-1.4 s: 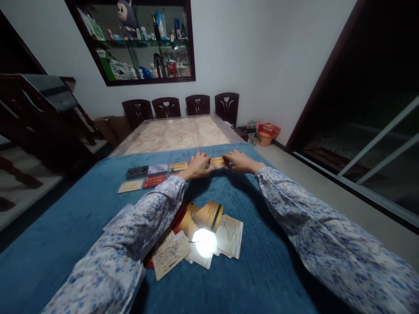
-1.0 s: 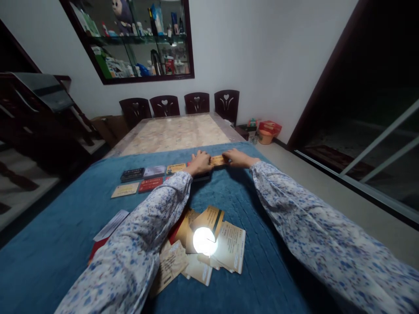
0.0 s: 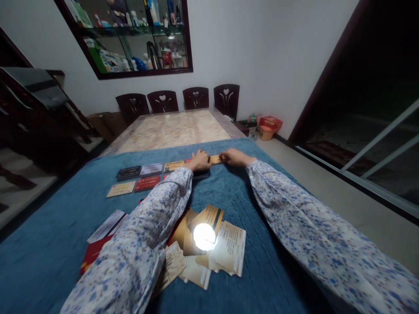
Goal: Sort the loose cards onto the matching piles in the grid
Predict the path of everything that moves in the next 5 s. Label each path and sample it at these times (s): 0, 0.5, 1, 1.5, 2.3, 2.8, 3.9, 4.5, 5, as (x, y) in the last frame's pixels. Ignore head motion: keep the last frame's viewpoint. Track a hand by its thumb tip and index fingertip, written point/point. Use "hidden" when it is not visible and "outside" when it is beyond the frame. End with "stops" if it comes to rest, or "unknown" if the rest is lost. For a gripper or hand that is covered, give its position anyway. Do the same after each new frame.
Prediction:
left hand: (208, 166)/(210, 164) (208, 166)/(210, 164) (210, 164)/(211, 162) (206, 165)/(210, 164) (203, 189)/(208, 186) (205, 218)/(206, 219) (208, 228)/(207, 225) (203, 223)/(201, 223) (204, 224)/(201, 226)
right hand: (227, 160)/(220, 160) (227, 160)/(219, 159) (229, 162)/(221, 156) (234, 162)/(228, 162) (230, 179)/(226, 181) (222, 194)/(218, 196) (220, 211)/(210, 208) stops

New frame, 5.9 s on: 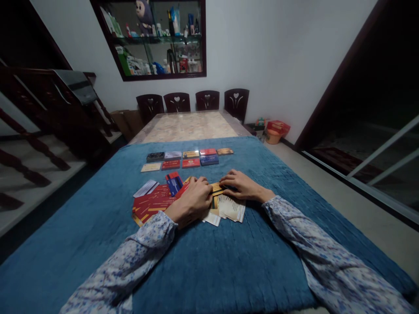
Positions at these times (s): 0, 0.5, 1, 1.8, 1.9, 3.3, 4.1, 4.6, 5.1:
gold card with black stripe: (217, 188) (218, 188) (217, 187) (216, 180) (215, 180) (211, 177) (213, 177) (217, 175) (223, 166)
left hand: (211, 195)/(211, 199) (211, 194)/(210, 199) (210, 190)/(208, 194) (205, 181)/(211, 179) (204, 181)/(210, 180) (202, 183)/(207, 172) (205, 185)/(207, 172) (208, 182)/(210, 173) (215, 174)/(216, 166)
right hand: (222, 192)/(218, 188) (222, 192)/(218, 189) (223, 188)/(219, 186) (225, 179)/(218, 177) (225, 179)/(218, 177) (220, 182)/(215, 170) (221, 183)/(216, 171) (225, 181)/(220, 170) (230, 173)/(226, 164)

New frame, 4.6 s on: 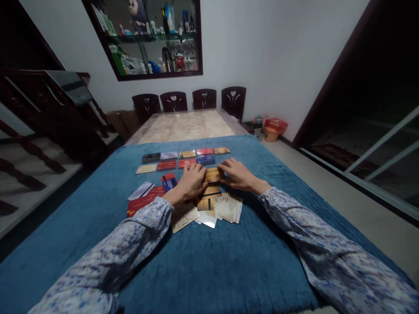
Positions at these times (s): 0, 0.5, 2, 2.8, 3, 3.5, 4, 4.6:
gold card with black stripe: (213, 175) (219, 166) (221, 149) stops
left hand: (205, 183)/(207, 173) (212, 175)/(212, 166) (216, 155)/(216, 154) (215, 155)/(217, 154) (214, 156)/(216, 155) (214, 157)/(216, 155) (214, 156)/(217, 152) (217, 161)/(220, 155)
right hand: (222, 181)/(217, 170) (227, 172)/(223, 164) (228, 154)/(226, 152) (229, 153)/(225, 152) (229, 154)/(224, 153) (228, 156)/(224, 154) (230, 154)/(225, 149) (236, 157)/(231, 151)

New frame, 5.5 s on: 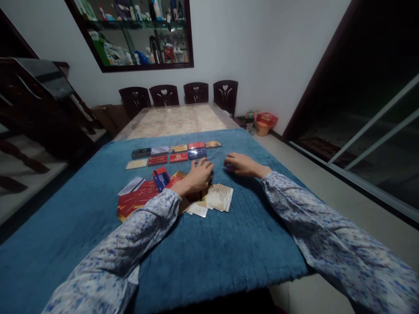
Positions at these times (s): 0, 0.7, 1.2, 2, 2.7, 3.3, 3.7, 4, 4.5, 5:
black card with cream back: (221, 197) (221, 197) (221, 197) (225, 193) (226, 194) (222, 191) (223, 192) (225, 189) (222, 187) (221, 185)
left hand: (210, 177)/(216, 169) (214, 193)/(221, 188) (220, 206)/(222, 203) (227, 204)/(222, 197) (226, 204)/(222, 200) (226, 204)/(221, 201) (223, 201)/(221, 203) (222, 193)/(220, 198) (214, 192)/(215, 192) (206, 191)/(218, 185)
right hand: (229, 168)/(224, 167) (231, 183)/(221, 184) (231, 189)/(218, 193) (229, 190)/(221, 188) (230, 193)/(218, 188) (229, 197)/(222, 192) (230, 198)/(224, 193) (229, 189)/(225, 189) (230, 180)/(224, 183) (229, 179)/(223, 180)

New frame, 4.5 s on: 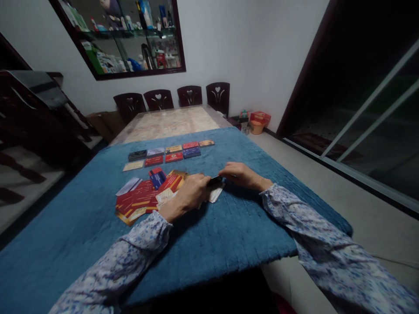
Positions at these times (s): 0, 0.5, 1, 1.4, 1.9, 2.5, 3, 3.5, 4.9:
black card with cream back: (215, 181) (214, 180) (211, 179) (212, 178) (212, 178) (212, 178) (213, 172) (212, 155) (210, 149)
left hand: (208, 187)/(210, 188) (201, 187)/(212, 180) (199, 184)/(206, 180) (199, 184)/(204, 177) (200, 183)/(206, 176) (205, 187)/(206, 174) (205, 181)/(206, 171) (206, 162)/(207, 157) (204, 156)/(207, 155)
right hand: (222, 175)/(218, 179) (222, 174)/(216, 176) (220, 177)/(214, 173) (221, 182)/(212, 172) (220, 183)/(211, 170) (219, 184)/(211, 170) (219, 177)/(213, 166) (219, 159)/(214, 152) (216, 153)/(212, 151)

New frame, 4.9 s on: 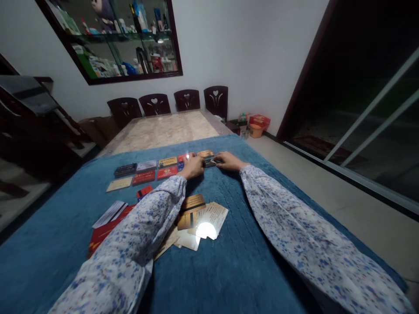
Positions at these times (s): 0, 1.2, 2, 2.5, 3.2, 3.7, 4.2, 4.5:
cream card with printed text: (214, 219) (214, 219) (214, 219) (214, 219) (215, 215) (215, 215) (214, 211) (211, 210)
left hand: (202, 169)/(206, 167) (204, 170)/(207, 170) (199, 193)/(202, 191) (202, 213)/(205, 209) (221, 235)/(211, 219) (219, 233)/(212, 228) (217, 228)/(212, 228) (214, 227)/(212, 225)
right hand: (216, 165)/(212, 162) (221, 166)/(216, 163) (223, 180)/(219, 183) (222, 205)/(216, 205) (224, 218)/(213, 212) (223, 216)/(216, 215) (223, 216)/(216, 214) (222, 211)/(214, 210)

